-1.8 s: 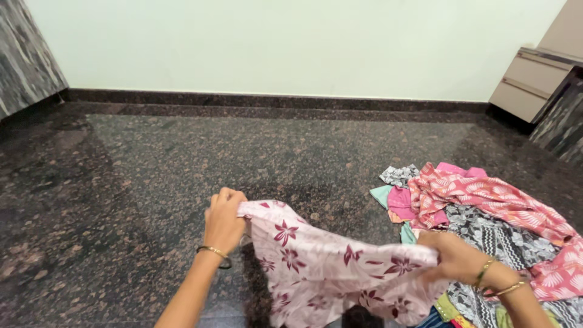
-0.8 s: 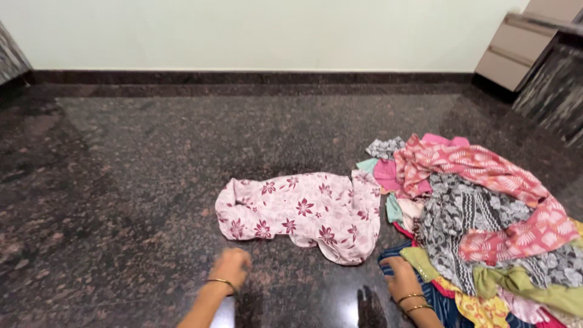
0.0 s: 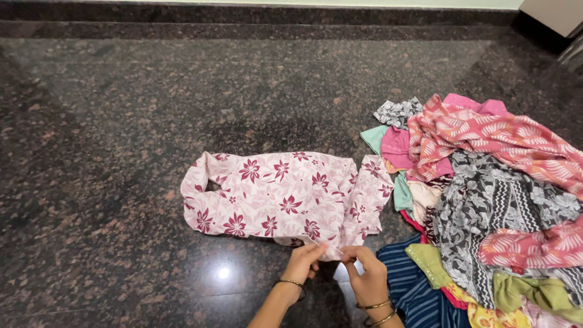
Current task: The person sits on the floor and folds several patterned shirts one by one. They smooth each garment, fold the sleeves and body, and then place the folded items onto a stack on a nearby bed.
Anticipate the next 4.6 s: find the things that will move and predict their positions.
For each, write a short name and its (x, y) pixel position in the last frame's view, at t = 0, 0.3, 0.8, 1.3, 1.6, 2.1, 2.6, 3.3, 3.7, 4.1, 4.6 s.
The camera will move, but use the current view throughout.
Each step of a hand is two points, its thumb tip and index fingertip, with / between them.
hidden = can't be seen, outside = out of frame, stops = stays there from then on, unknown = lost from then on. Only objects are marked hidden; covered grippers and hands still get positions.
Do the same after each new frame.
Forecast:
pink floral long-sleeved top: (290, 196) (291, 202) (290, 213) (286, 216) (294, 238) (308, 246) (327, 282) outside outside outside outside
left hand: (325, 247)/(327, 252) (320, 263)/(318, 254) (328, 270)/(326, 268) (262, 259)/(257, 244) (217, 222)/(212, 212) (245, 256)/(253, 237) (202, 255)/(215, 236) (242, 293)/(225, 261) outside/(253, 310) (165, 277)/(179, 276) outside
right hand: (347, 262)/(347, 254) (354, 257)/(354, 251) (347, 286)/(351, 267) (335, 259)/(334, 259) (413, 230)/(406, 220) (435, 224)/(428, 218) (497, 217)/(486, 207) (321, 263)/(304, 258) (337, 290)/(309, 275) outside/(302, 284) outside

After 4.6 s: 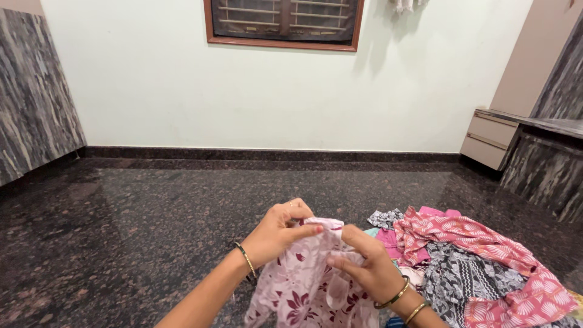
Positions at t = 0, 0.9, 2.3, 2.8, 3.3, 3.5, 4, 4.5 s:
pink floral long-sleeved top: (310, 282) (335, 218) (334, 242) (353, 187) (349, 216) (345, 169) (289, 229) (283, 242)
left hand: (321, 228)/(318, 230) (259, 109)/(257, 116) (251, 154)/(250, 155) (226, 102)/(230, 116) (284, 137)/(292, 139) (282, 114)/(286, 106) (229, 216)/(222, 207) outside/(265, 307)
right hand: (330, 262)/(330, 239) (468, 122)/(475, 125) (454, 160)/(447, 154) (528, 94)/(517, 94) (433, 152)/(433, 152) (429, 140)/(431, 140) (253, 295)/(247, 280) (325, 323)/(320, 297)

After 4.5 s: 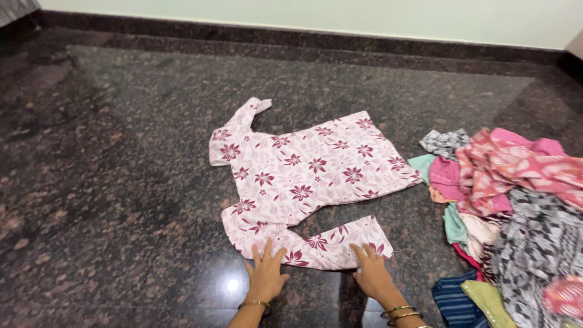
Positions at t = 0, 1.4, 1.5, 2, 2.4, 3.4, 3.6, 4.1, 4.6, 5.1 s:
pink floral long-sleeved top: (310, 173) (316, 230) (315, 232) (308, 246) (308, 239) (305, 236) (307, 236) (303, 243) (304, 246) (304, 241)
left hand: (289, 278)/(284, 250) (193, 320)/(198, 314) (188, 321)/(195, 318) (197, 281)/(197, 294) (193, 267)/(190, 274) (189, 277)/(190, 282) (184, 278)/(183, 285) (176, 304)/(169, 313) (175, 304)/(162, 308) (173, 301)/(160, 300)
right hand: (356, 277)/(353, 245) (383, 302)/(385, 290) (386, 300)/(382, 286) (409, 280)/(398, 278) (333, 271)/(337, 266) (322, 266)/(320, 252) (317, 275)/(320, 264) (332, 299)/(335, 283) (417, 289)/(415, 276) (389, 259)/(388, 243)

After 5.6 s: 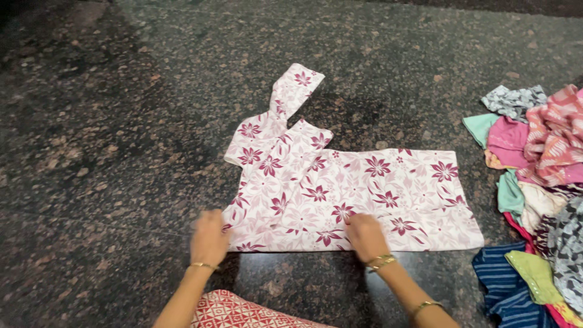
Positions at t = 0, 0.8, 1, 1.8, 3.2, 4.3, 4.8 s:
left hand: (229, 233)/(218, 226) (253, 256)/(232, 231) (255, 257)/(229, 226) (257, 254)/(230, 227) (289, 232)/(283, 216) (272, 240)/(270, 231) (238, 230)/(211, 237)
right hand: (347, 226)/(348, 223) (287, 156)/(300, 160) (277, 128)/(284, 125) (370, 223)/(383, 200) (354, 217)/(357, 205) (383, 219)/(379, 201) (386, 230)/(382, 208)

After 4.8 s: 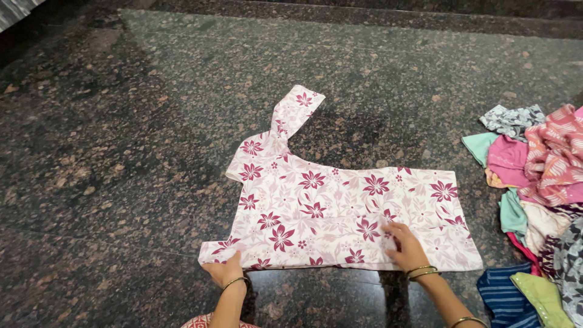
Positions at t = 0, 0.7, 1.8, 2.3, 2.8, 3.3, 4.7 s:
pink floral long-sleeved top: (339, 214) (350, 242) (358, 242) (348, 259) (344, 264) (340, 261) (340, 260)
left hand: (239, 250)/(212, 256) (280, 281)/(269, 243) (287, 192)/(293, 191) (278, 265)/(288, 255) (247, 228)/(245, 236) (213, 223)/(251, 230) (231, 224)/(239, 221)
right hand: (387, 250)/(383, 228) (412, 289)/(433, 265) (471, 226)/(468, 221) (469, 276)/(468, 272) (324, 227)/(320, 235) (275, 252)/(272, 248) (278, 236)/(280, 222)

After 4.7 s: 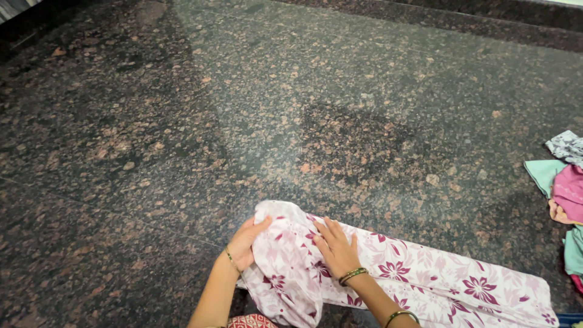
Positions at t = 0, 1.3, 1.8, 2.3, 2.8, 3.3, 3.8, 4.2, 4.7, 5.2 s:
pink floral long-sleeved top: (387, 278) (386, 271) (391, 270) (392, 271) (382, 267) (383, 267) (384, 265) (385, 264) (385, 265) (390, 264)
left hand: (272, 221)/(279, 219) (269, 215)/(256, 209) (270, 210)/(267, 195) (268, 231)/(269, 204) (266, 223)/(268, 194) (265, 229)/(267, 207) (272, 204)/(269, 190) (275, 201)/(269, 194) (266, 199)/(259, 190) (292, 228)/(295, 207)
right hand: (318, 240)/(318, 225) (296, 273)/(313, 261) (332, 256)/(324, 228) (350, 271)/(357, 271) (377, 217)/(374, 211) (367, 243)/(356, 228) (368, 243)/(356, 227) (364, 238)/(356, 226) (364, 238)/(357, 228) (327, 271)/(342, 263)

